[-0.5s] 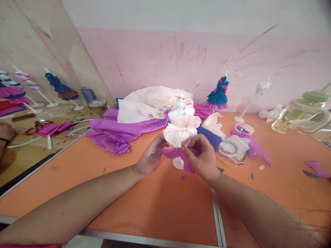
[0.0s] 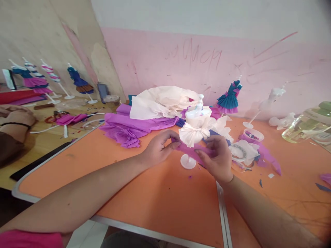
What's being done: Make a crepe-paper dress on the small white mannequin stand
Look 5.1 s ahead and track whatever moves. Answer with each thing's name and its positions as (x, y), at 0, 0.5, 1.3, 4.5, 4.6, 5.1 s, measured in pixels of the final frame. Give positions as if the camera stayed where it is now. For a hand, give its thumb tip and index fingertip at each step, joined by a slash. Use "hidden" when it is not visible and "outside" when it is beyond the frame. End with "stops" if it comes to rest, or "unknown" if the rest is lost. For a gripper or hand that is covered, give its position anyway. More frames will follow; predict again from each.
white mannequin stand with purple and cream crepe-paper dress: (195, 136) (196, 134) (196, 134) (188, 130) (191, 128) (196, 128)
left hand: (179, 142)/(181, 141) (181, 134)/(181, 131) (188, 130)/(183, 122) (183, 130)/(190, 131) (182, 133)/(190, 129) (189, 136)/(193, 130)
right hand: (197, 149)/(207, 142) (203, 142)/(206, 146) (203, 143)/(206, 144) (200, 136)/(195, 132) (203, 133)/(198, 129) (202, 134)/(197, 131)

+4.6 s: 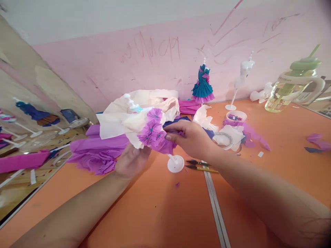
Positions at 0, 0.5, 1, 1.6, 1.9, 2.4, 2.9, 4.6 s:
white mannequin stand with purple and cream crepe-paper dress: (151, 134) (158, 133) (156, 134) (155, 135) (155, 133) (153, 133) (142, 135) (142, 138)
left hand: (140, 145)/(152, 136) (149, 144)/(154, 136) (147, 142)/(151, 136) (157, 149)/(157, 136) (159, 147)/(159, 136) (155, 147)/(156, 138) (147, 148)/(155, 139) unknown
right hand: (166, 135)/(161, 133) (167, 138)/(162, 135) (167, 136)/(163, 136) (166, 138)/(163, 136) (168, 141)/(162, 135) (168, 140)/(166, 138) (169, 145)/(171, 145) (160, 145)/(155, 146)

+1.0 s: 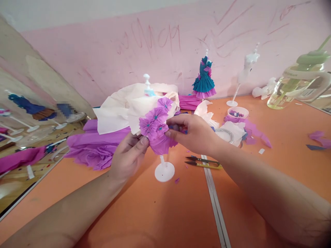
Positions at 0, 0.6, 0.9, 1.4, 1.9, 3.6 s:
white mannequin stand with purple and cream crepe-paper dress: (156, 129) (155, 130) (155, 128) (152, 128) (140, 130) (141, 133)
left hand: (146, 137)/(150, 131) (157, 145)/(157, 131) (158, 143)/(159, 131) (154, 143)/(156, 133) (146, 143)/(154, 134) unknown
right hand: (167, 131)/(163, 131) (166, 133)/(163, 131) (169, 136)/(162, 130) (168, 135)/(166, 133) (169, 140)/(171, 140) (160, 140)/(155, 142)

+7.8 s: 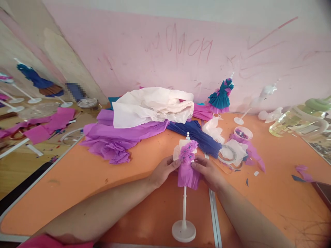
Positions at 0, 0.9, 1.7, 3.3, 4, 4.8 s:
left hand: (182, 161)/(188, 160) (178, 162)/(176, 158) (186, 162)/(190, 163) (182, 163)/(189, 160) (181, 167)/(182, 159) (185, 165)/(186, 162)
right hand: (191, 163)/(190, 161) (190, 164)/(190, 164) (195, 162)/(194, 160) (195, 182)/(191, 173) (196, 175)/(197, 171) (197, 171)/(195, 173)

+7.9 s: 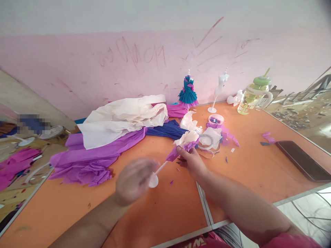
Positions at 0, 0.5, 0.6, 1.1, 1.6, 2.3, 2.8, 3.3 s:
white mannequin stand with purple and cream crepe-paper dress: (177, 151) (171, 158) (170, 158) (172, 158) (172, 158) (170, 158) (161, 156) (156, 153)
left hand: (151, 168)/(157, 160) (160, 165)/(161, 167) (159, 166)/(161, 168) (160, 166)/(162, 165) (160, 171)/(163, 170) (156, 158)/(160, 158) (162, 164)/(165, 157) (152, 155)/(163, 159)
right hand: (177, 148)/(180, 149) (171, 154)/(175, 155) (171, 154)/(176, 155) (171, 154)/(176, 156) (171, 154)/(176, 154) (171, 154)/(173, 156) (169, 157)/(169, 158) (168, 161)/(170, 162)

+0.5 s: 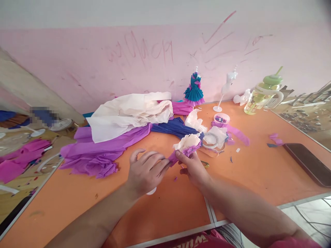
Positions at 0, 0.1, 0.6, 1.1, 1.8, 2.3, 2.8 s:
white mannequin stand with purple and cream crepe-paper dress: (177, 154) (177, 155) (178, 155) (178, 155) (176, 155) (167, 152) (162, 149)
left hand: (166, 161)/(167, 163) (165, 162)/(168, 164) (166, 162)/(168, 162) (166, 167)/(169, 166) (163, 154)/(166, 154) (168, 160)/(170, 153) (158, 151)/(169, 155)
right hand: (177, 151)/(181, 152) (178, 150)/(181, 152) (178, 151)/(181, 153) (178, 151)/(182, 151) (177, 151)/(178, 153) (175, 153)/(174, 154) (174, 158)/(176, 158)

